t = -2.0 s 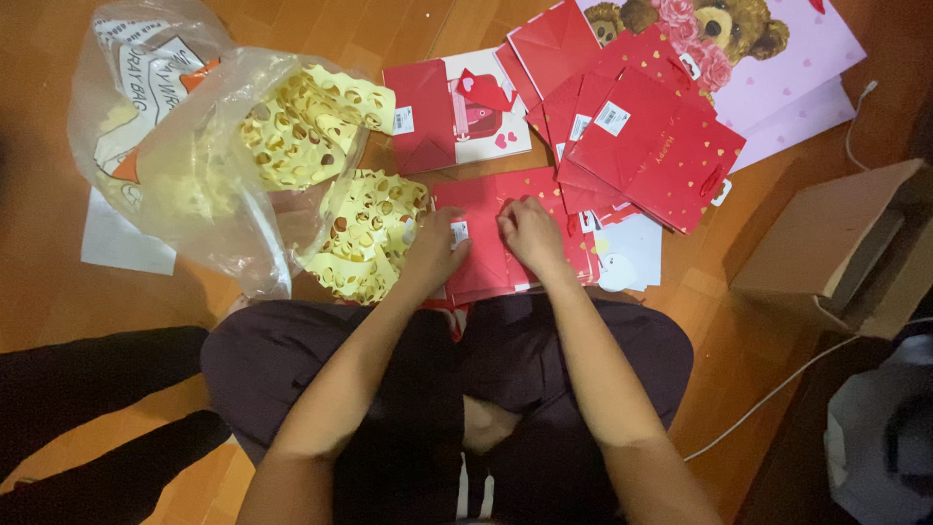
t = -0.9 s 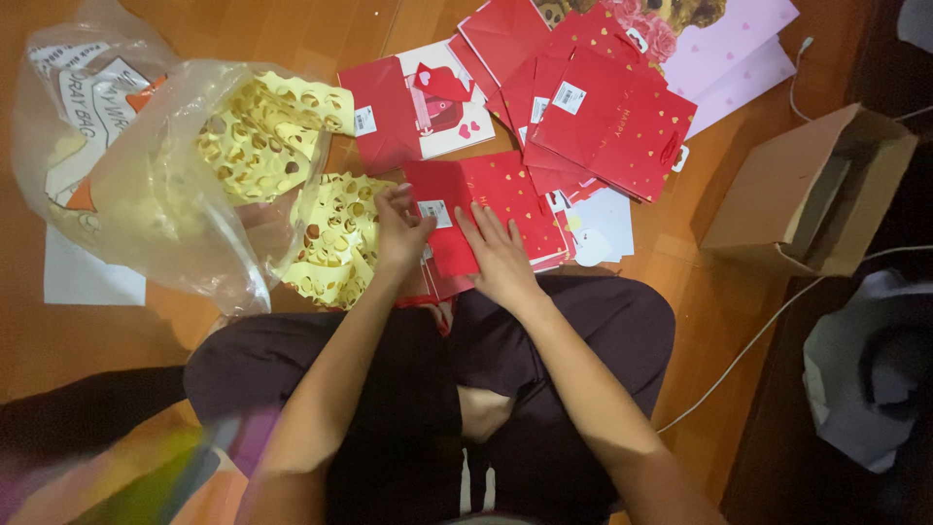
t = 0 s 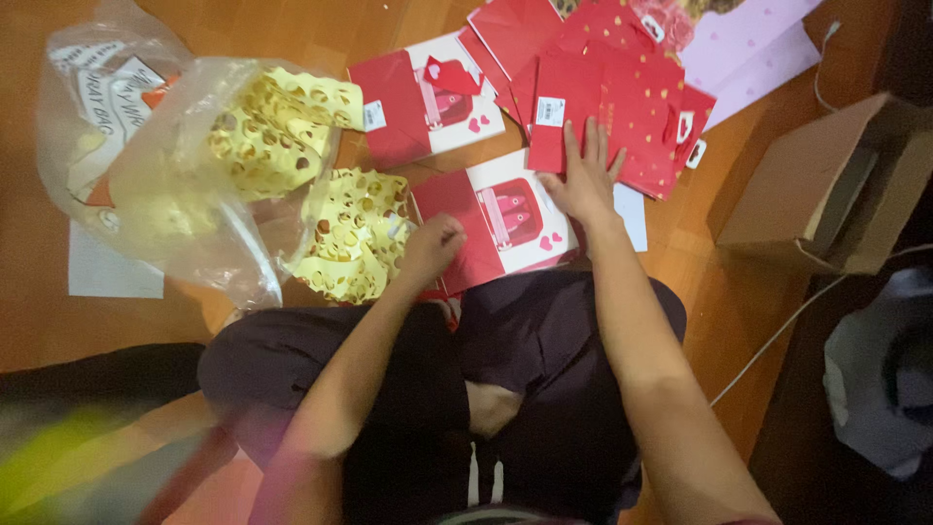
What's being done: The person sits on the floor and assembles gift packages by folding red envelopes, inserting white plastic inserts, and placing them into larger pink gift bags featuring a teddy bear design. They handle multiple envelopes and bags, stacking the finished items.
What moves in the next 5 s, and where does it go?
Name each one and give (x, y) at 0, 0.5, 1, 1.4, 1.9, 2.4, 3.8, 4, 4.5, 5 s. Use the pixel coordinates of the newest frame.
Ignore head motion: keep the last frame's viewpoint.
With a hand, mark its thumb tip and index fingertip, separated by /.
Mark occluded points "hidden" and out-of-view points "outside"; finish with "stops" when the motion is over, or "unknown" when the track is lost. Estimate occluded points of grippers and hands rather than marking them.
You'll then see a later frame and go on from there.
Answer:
left hand: (464, 236)/(459, 235) (485, 250)/(481, 223) (473, 237)/(476, 219) (467, 231)/(470, 215) (451, 221)/(440, 192) (461, 252)/(458, 226) (456, 259)/(465, 227) (468, 267)/(469, 237) stops
right hand: (544, 179)/(572, 120) (475, 225)/(473, 212) (489, 221)/(489, 208) (482, 220)/(484, 212) (486, 217)/(490, 218) (486, 220)/(490, 228) (480, 235)/(488, 234) (481, 235)/(486, 234) (492, 234)/(488, 237) (502, 228)/(496, 232)

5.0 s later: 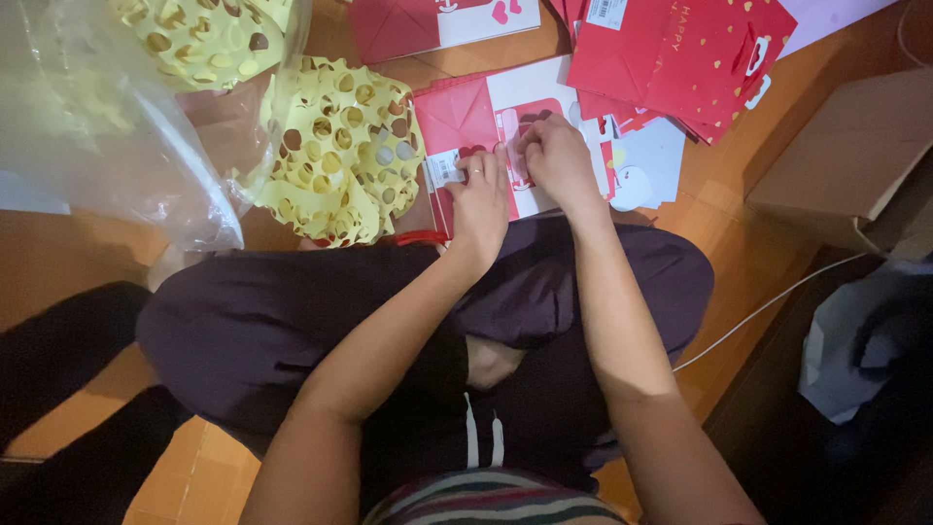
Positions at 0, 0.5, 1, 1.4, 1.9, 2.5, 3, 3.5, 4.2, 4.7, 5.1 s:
red and white gift bag with pink picture: (509, 147) (509, 147) (509, 147) (509, 147) (509, 147) (509, 147) (509, 147) (511, 149) (583, 106) (773, 43) (650, 19)
left hand: (491, 189)/(492, 142) (494, 201)/(504, 160) (497, 188)/(502, 136) (495, 189)/(501, 138) (498, 186)/(506, 136) (476, 148)/(447, 86) (474, 140)/(454, 71) (460, 103)/(443, 77) (505, 138)/(504, 121) (511, 143)/(514, 124) (512, 148)/(516, 125)
right hand: (536, 143)/(527, 147) (531, 141)/(526, 136) (533, 142)/(526, 136) (533, 143)/(525, 136) (534, 148)/(530, 139) (535, 142)/(532, 134) (521, 155)/(528, 132) (468, 258)/(497, 141) (620, 174)/(630, 133) (749, 77)/(807, 32) (561, 118)/(631, 31)

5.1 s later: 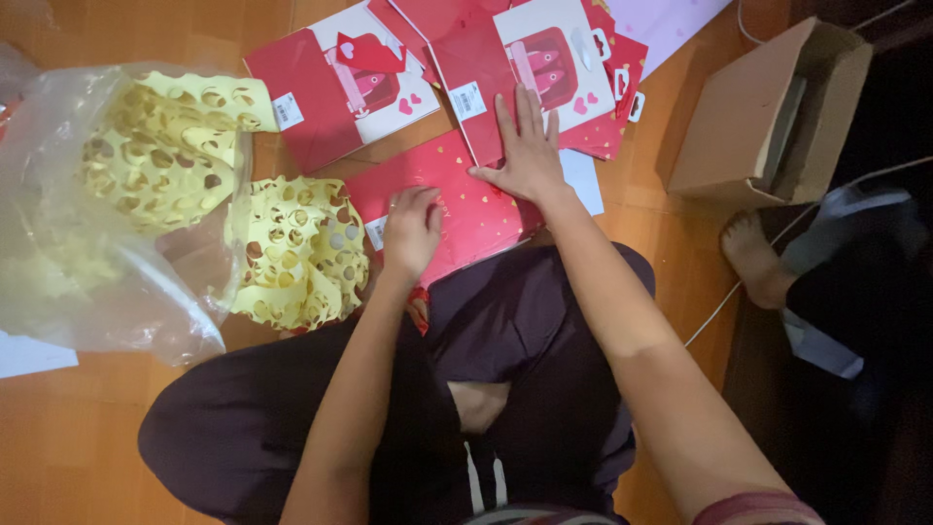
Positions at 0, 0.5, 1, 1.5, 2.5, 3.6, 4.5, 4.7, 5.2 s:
small round yellow sticker: hidden hidden hidden hidden hidden (401, 207) (423, 225) (425, 224) (429, 220)
left hand: (438, 210)/(436, 191) (447, 221)/(428, 181) (440, 216)/(425, 179) (438, 215)/(426, 179) (242, 240)/(244, 224) (411, 203)/(408, 205) (436, 226)/(427, 209) (437, 224)/(429, 205) (430, 226)/(414, 189)
right hand: (474, 174)/(504, 93) (447, 206)/(430, 174) (441, 203)/(442, 187) (425, 215)/(419, 197) (415, 203)/(413, 200) (433, 208)/(436, 198) (446, 219)/(444, 219) (453, 208)/(453, 210) (435, 224)/(420, 188)

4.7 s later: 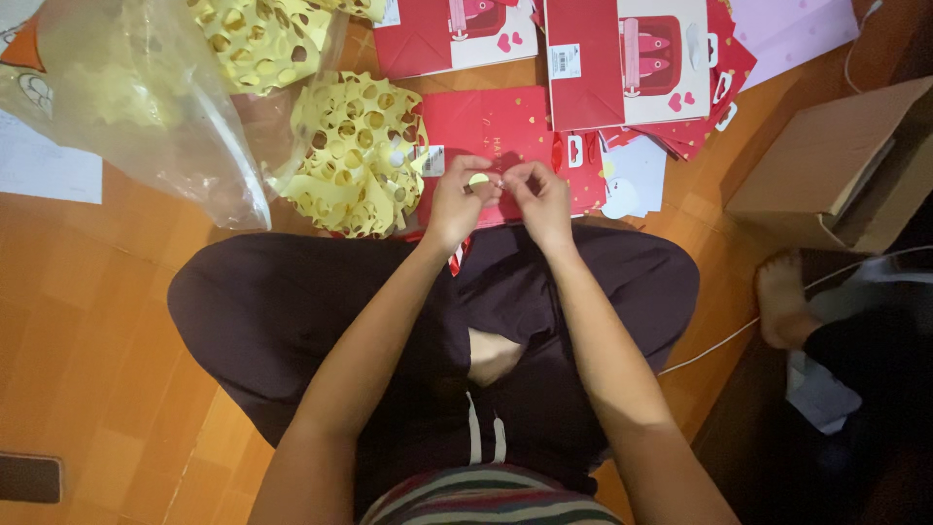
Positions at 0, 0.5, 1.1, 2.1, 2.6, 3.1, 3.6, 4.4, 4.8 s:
left hand: (489, 185)/(487, 164) (483, 184)/(478, 143) (478, 165)/(483, 159) (477, 160)/(481, 163) (481, 171)/(486, 170) (479, 171)/(487, 168) (487, 171)/(494, 167) (469, 161)/(477, 149) (471, 213)/(480, 176)
right hand: (511, 173)/(511, 176) (495, 180)/(498, 138) (491, 182)/(491, 142) (501, 197)/(485, 142) (496, 191)/(491, 144) (497, 194)/(490, 145) (500, 181)/(505, 139) (494, 172)/(508, 134) (524, 143)/(512, 152)

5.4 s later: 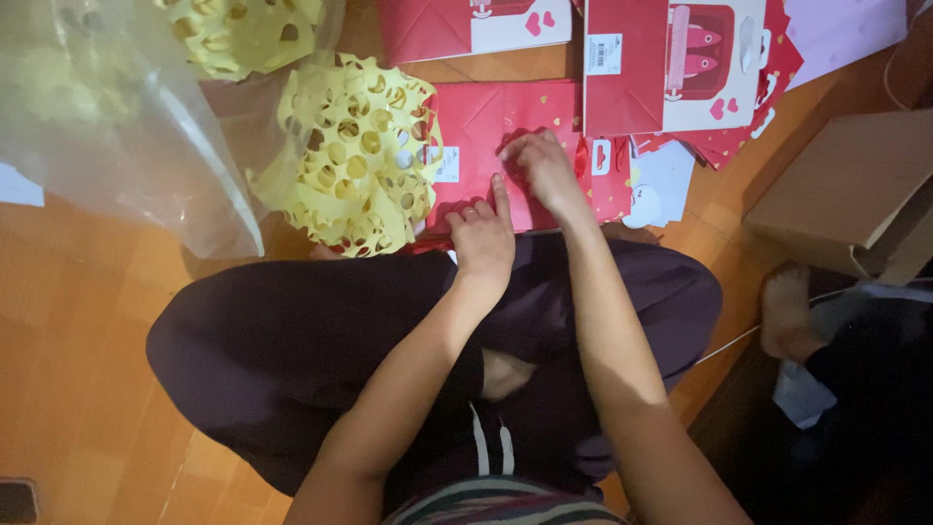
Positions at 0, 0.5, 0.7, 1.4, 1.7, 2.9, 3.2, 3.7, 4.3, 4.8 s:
left hand: (494, 222)/(492, 176) (492, 220)/(491, 173) (494, 221)/(493, 173) (493, 214)/(492, 166) (496, 217)/(488, 162) (501, 215)/(491, 153) (495, 210)/(489, 148) (499, 210)/(499, 162) (494, 220)/(495, 148) (474, 231)/(478, 223)
right hand: (523, 150)/(511, 154) (524, 153)/(503, 154) (523, 156)/(502, 155) (523, 154)/(502, 154) (522, 156)/(502, 154) (528, 202)/(515, 153) (534, 198)/(526, 146) (532, 196)/(534, 144) (532, 194)/(537, 144) (532, 187)/(529, 152)

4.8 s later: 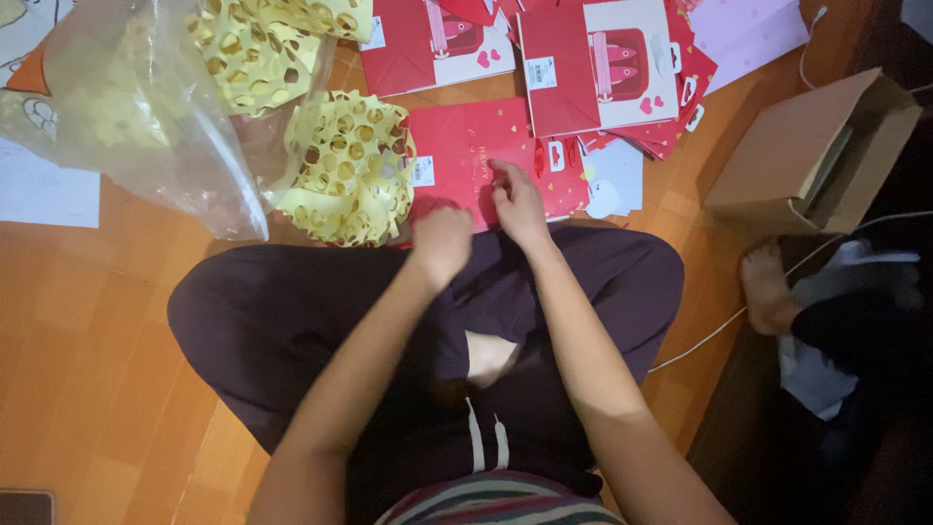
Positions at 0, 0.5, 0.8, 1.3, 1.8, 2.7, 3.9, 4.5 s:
red and white gift bag with red tag: (434, 32) (434, 32) (434, 32) (434, 32) (437, 23) (481, 39) (491, 170) (491, 170)
small round yellow sticker: hidden (417, 222) (417, 222) (417, 222) hidden hidden (501, 170) (498, 162)
left hand: (456, 233)/(459, 227) (336, 139)/(341, 124) (373, 116)/(374, 90) (397, 73)/(368, 48) (412, 77)/(342, 45) (413, 92)/(398, 67) (491, 160)/(497, 159) (480, 150)/(489, 150)
right hand: (501, 190)/(494, 163) (494, 188)/(486, 170) (485, 183)/(475, 168) (423, 220)/(425, 200) (422, 229)/(424, 211) (421, 233)/(423, 230) (518, 158)/(513, 149) (509, 160)/(506, 156)

